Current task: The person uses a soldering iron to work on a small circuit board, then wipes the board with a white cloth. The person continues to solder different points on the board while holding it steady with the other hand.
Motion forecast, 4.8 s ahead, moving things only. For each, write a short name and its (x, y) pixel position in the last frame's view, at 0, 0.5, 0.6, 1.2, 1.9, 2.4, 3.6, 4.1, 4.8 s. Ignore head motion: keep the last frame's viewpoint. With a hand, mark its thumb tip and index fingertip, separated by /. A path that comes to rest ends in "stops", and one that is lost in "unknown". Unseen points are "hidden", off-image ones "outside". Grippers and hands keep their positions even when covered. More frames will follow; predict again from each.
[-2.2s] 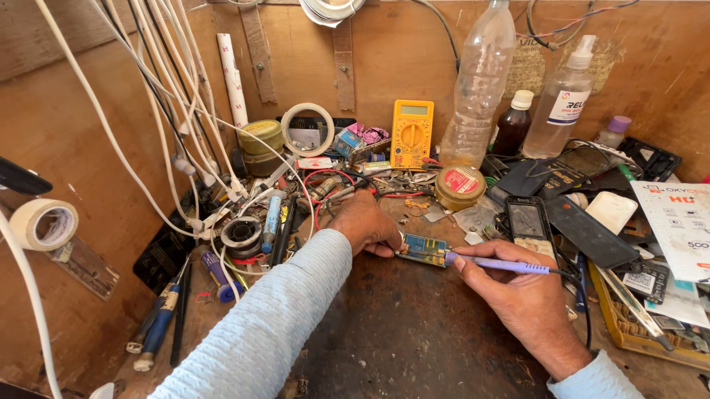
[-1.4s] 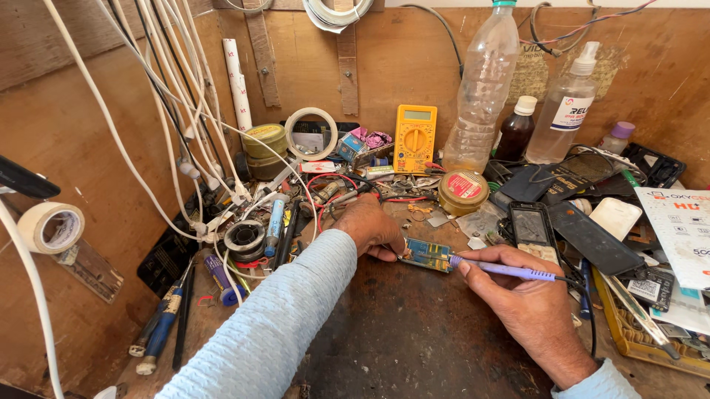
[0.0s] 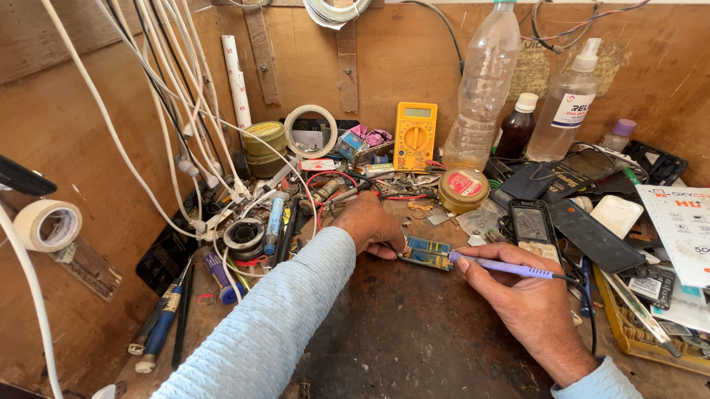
purple soldering iron: (497, 265) (497, 276) (500, 279) (522, 308) (520, 354) (516, 366) (540, 350) (554, 349) (543, 332)
small blue circuit board with white flap: (425, 253) (421, 262) (422, 265) (433, 290) (421, 339) (410, 333) (457, 307) (469, 306) (463, 292)
left hand: (403, 248)/(371, 205) (398, 257)/(375, 225) (399, 260)/(375, 225) (413, 275)/(392, 249) (390, 359)/(388, 313) (391, 341)/(387, 311) (445, 312)/(436, 292) (456, 312)/(448, 291) (452, 303)/(443, 276)
right hand: (463, 268)/(459, 257) (463, 273)/(462, 262) (465, 275)/(465, 265) (485, 302)/(482, 288) (486, 349)/(484, 334) (481, 359)/(478, 337) (507, 350)/(502, 331) (519, 350)/(514, 334) (511, 332)/(507, 318)

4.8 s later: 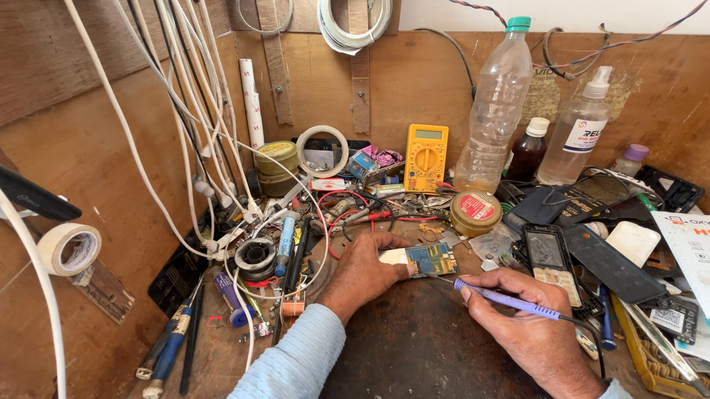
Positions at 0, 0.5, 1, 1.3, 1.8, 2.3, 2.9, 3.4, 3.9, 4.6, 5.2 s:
purple soldering iron: (501, 298) (502, 287) (504, 284) (495, 283) (489, 284) (492, 285) (494, 281) (495, 276) (492, 274) (483, 271) (477, 263)
small blue circuit board with white flap: (424, 260) (427, 252) (429, 251) (423, 249) (419, 250) (421, 253) (425, 249) (426, 245) (424, 244) (417, 242) (414, 235)
left hand: (411, 270)/(406, 245) (414, 263)/(409, 239) (415, 262)/(411, 238) (409, 261)/(405, 237) (406, 261)/(402, 237) (408, 264)/(404, 240) (411, 260)/(407, 236) (412, 256)/(408, 233) (411, 255)/(407, 232) (405, 254)/(402, 230) (402, 246)/(399, 224)
right hand: (468, 298)/(465, 284) (470, 287)/(468, 274) (470, 284)/(469, 272) (464, 282)/(463, 271) (459, 283)/(459, 272) (460, 285)/(458, 272) (464, 281)/(463, 269) (464, 275)/(464, 264) (462, 273)/(460, 262) (454, 271)/(453, 260) (449, 263)/(448, 251)

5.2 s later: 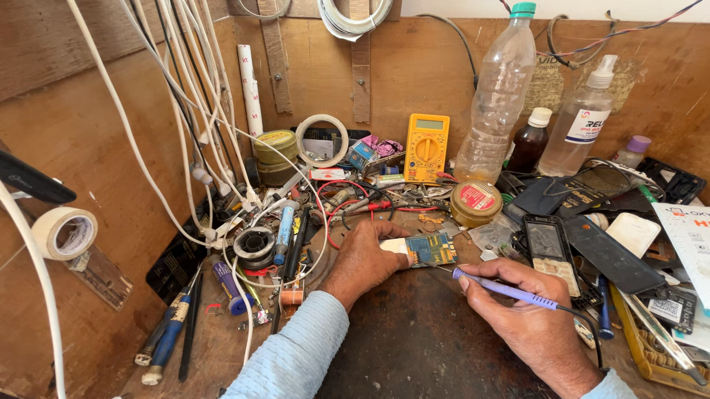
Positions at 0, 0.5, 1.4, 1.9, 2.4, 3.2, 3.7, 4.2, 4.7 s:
purple soldering iron: (499, 288) (494, 274) (490, 264) (488, 251) (486, 247) (483, 242) stops
small blue circuit board with white flap: (424, 250) (422, 242) (420, 234) (421, 225) (420, 222) (420, 220) stops
left hand: (410, 263)/(406, 237) (409, 253)/(404, 229) (408, 245)/(403, 221) (408, 236)/(404, 214) (408, 233)/(404, 212) (408, 229)/(404, 208) (412, 223)/(406, 207) stops
right hand: (466, 288)/(464, 273) (461, 274)/(459, 261) (458, 264)/(456, 251) (457, 252)/(456, 239) (455, 248)/(454, 236) (454, 242)/(452, 228) (457, 241)/(455, 227) stops

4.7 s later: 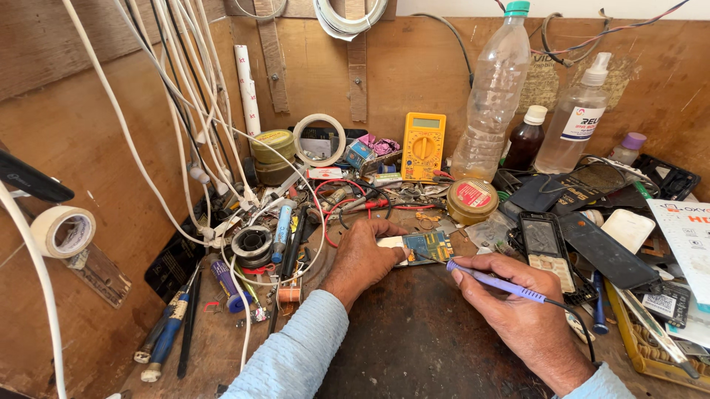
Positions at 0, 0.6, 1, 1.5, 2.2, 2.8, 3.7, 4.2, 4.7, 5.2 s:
purple soldering iron: (491, 282) (491, 281) (489, 277) (491, 273) (493, 270) (491, 268) (516, 266) (521, 279) (523, 284) (526, 286)
small blue circuit board with white flap: (419, 248) (420, 249) (419, 247) (422, 244) (424, 242) (423, 239) (435, 241) (442, 241) (447, 246) (449, 247)
left hand: (408, 254)/(402, 235) (408, 255)/(404, 236) (408, 251)/(403, 233) (411, 249)/(406, 232) (413, 246)/(408, 229) (411, 245)/(407, 227) (423, 261)/(416, 225) (426, 260)/(423, 223) (433, 264)/(430, 225) (433, 266)/(431, 227)
right hand: (459, 280)/(457, 263) (458, 281)/(456, 263) (457, 276)/(455, 259) (459, 274)/(457, 258) (462, 270)/(460, 254) (460, 267)/(458, 251) (485, 261)/(480, 248) (488, 278)/(485, 260) (493, 283)/(491, 264) (495, 286)/(491, 267)

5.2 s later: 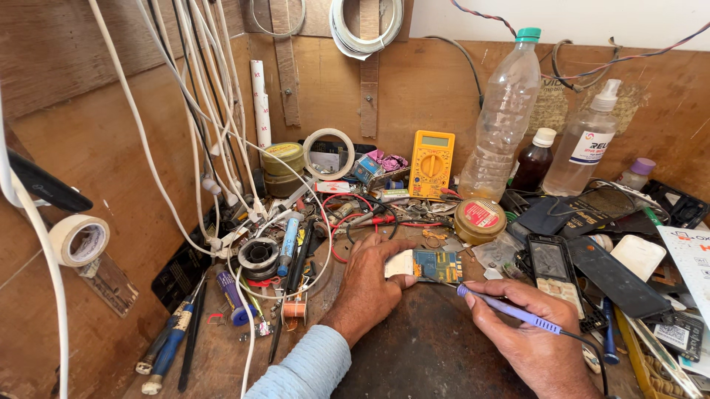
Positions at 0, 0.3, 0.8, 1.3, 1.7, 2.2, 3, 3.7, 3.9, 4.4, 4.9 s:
purple soldering iron: (504, 308) (502, 309) (501, 307) (504, 301) (499, 301) (497, 296) (501, 295) (504, 292) stops
small blue circuit board with white flap: (430, 265) (429, 266) (430, 265) (428, 263) (427, 262) (428, 257) (433, 256) (436, 254) stops
left hand: (414, 283)/(413, 245) (414, 284)/(413, 245) (412, 282)/(412, 244) (412, 280)/(410, 243) (410, 278)/(407, 241) (411, 275)/(408, 238) (418, 273)/(414, 237) (421, 271)/(418, 236) stops
right hand: (474, 306)/(470, 287) (470, 306)/(469, 287) (471, 305)/(468, 287) (472, 296)/(471, 280) (469, 295)/(468, 280) (468, 295)/(466, 276) (471, 291)/(469, 275) (474, 289)/(473, 273) (474, 289)/(474, 273) stops

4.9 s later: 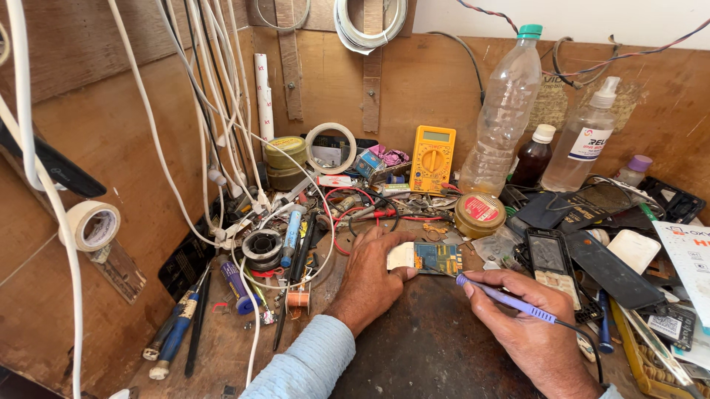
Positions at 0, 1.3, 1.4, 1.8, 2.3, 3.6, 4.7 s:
purple soldering iron: (501, 297) (505, 294) (504, 293) (504, 292) (503, 291) (623, 289) outside
small blue circuit board with white flap: (430, 257) (434, 255) (434, 255) (435, 254) (434, 254) (419, 256) (441, 234)
left hand: (415, 275)/(412, 237) (419, 273)/(417, 236) (419, 272)/(417, 235) (419, 271)/(418, 234) (419, 271)/(416, 235) (403, 267)/(394, 231) (429, 249)/(414, 218)
right hand: (470, 296)/(468, 279) (474, 291)/(472, 276) (474, 291)/(472, 275) (473, 289)/(473, 274) (474, 288)/(472, 274) (582, 267)/(582, 257) outside

